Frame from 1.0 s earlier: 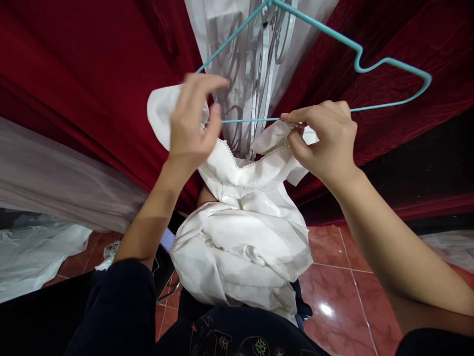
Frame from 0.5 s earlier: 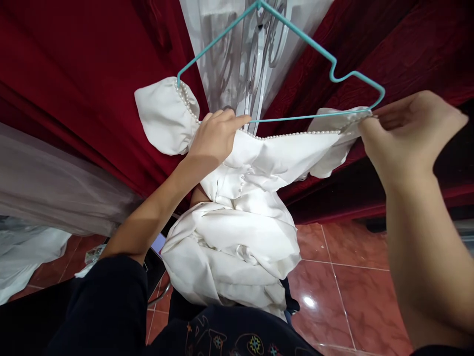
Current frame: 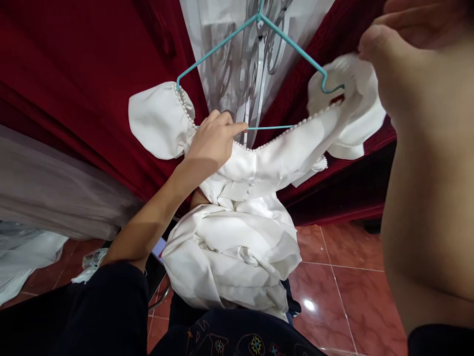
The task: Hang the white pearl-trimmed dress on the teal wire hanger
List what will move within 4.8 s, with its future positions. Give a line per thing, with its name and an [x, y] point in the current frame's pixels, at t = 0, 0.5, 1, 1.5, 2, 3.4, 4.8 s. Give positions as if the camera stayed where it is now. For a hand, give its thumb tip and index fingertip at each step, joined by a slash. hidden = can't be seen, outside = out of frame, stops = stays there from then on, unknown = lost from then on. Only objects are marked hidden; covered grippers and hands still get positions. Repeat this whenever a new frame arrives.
teal wire hanger: [259, 81] [256, 81] [261, 80] [259, 85] [255, 82] [253, 79] [281, 80]
left hand: [226, 132]/[246, 130] [227, 135]/[246, 129] [235, 138]/[253, 129] [200, 118]/[179, 94] [156, 136]/[159, 133] [197, 134]/[213, 132] [174, 79]/[154, 81]

